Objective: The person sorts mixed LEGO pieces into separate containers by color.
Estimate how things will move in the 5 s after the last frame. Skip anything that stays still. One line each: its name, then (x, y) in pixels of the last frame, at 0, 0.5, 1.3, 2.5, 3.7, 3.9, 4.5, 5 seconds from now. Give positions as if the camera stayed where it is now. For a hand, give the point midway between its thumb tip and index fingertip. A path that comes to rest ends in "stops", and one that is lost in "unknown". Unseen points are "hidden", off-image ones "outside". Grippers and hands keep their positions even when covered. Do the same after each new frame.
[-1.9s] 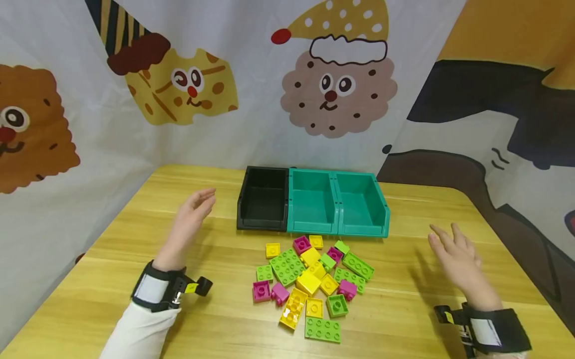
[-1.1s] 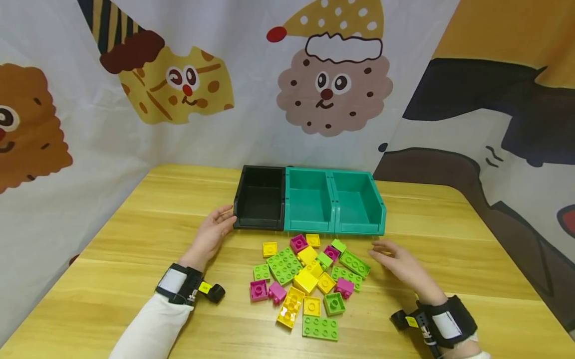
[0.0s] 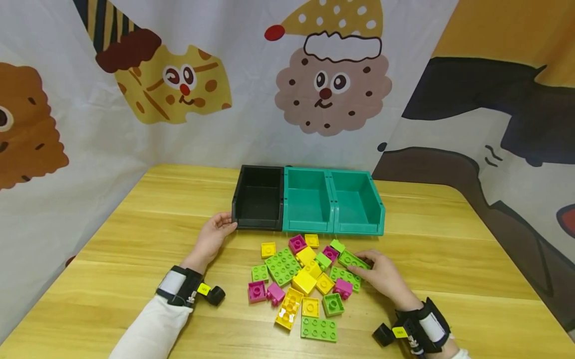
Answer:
long lime green LEGO plate: (354, 262) (353, 261) (365, 245) (350, 208) (348, 214) stops
right hand: (354, 263) (356, 264) (368, 245) (355, 207) (353, 208) (357, 205) (351, 249) (356, 277)

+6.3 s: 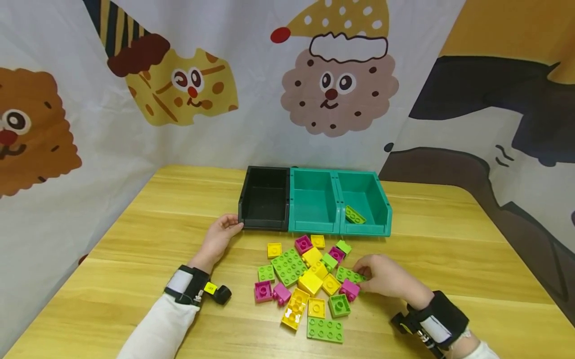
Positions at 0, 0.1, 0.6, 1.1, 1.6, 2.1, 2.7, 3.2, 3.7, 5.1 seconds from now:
long lime green LEGO plate: (351, 277) (351, 277) (352, 273) (352, 274) (359, 257) (366, 197) (356, 197) (353, 207) stops
right hand: (359, 283) (359, 282) (359, 280) (358, 281) (364, 259) (372, 203) (366, 205) (362, 212) (365, 212) (355, 270)

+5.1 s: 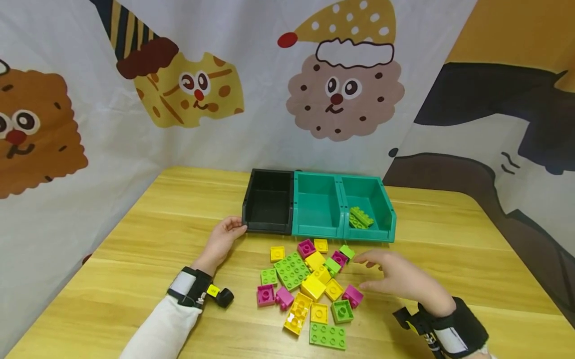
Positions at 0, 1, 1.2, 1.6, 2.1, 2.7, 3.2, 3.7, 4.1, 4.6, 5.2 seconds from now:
magenta square LEGO brick: (353, 296) (353, 296) (353, 296) (351, 294) (351, 293) (356, 289) (346, 238) (324, 206) (314, 212) (314, 216) (317, 218)
right hand: (359, 275) (349, 287) (348, 289) (346, 296) (346, 300) (351, 292) (344, 240) (321, 208) (313, 212) stops

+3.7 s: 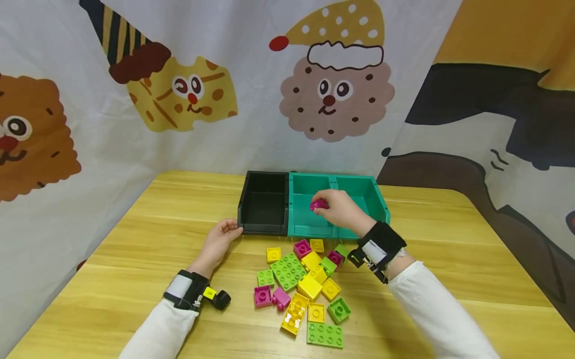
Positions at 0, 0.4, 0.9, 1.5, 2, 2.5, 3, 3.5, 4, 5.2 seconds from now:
magenta square LEGO brick: (319, 205) (309, 212) (310, 217) (312, 218) stops
small lime green LEGO brick: (342, 250) (342, 250) (342, 250) (342, 250) (342, 250) (342, 250) (342, 250) (341, 250) (341, 250) (350, 239)
right hand: (315, 208) (308, 212) (310, 218) (307, 216) (318, 228) (342, 243) (344, 255) (344, 252) (343, 252) (355, 240)

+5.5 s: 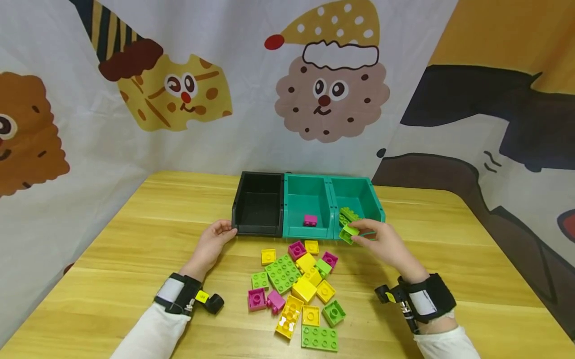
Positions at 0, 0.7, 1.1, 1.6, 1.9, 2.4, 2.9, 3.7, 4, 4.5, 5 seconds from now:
small lime green LEGO brick: (349, 234) (348, 211) (344, 217) (344, 219) stops
right hand: (355, 233) (354, 210) (345, 217) (345, 220) (349, 224) (354, 234) (356, 237) (334, 256) (328, 265) (335, 267) (336, 267)

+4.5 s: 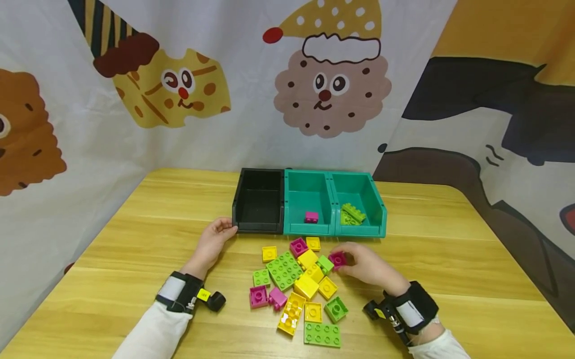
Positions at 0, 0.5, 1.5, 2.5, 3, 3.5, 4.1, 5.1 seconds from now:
magenta square LEGO brick: (338, 259) (339, 260) (343, 248) (328, 192) (302, 212) (297, 218) stops
right hand: (337, 264) (338, 264) (345, 250) (332, 190) (304, 211) (298, 218) (300, 215) (347, 236)

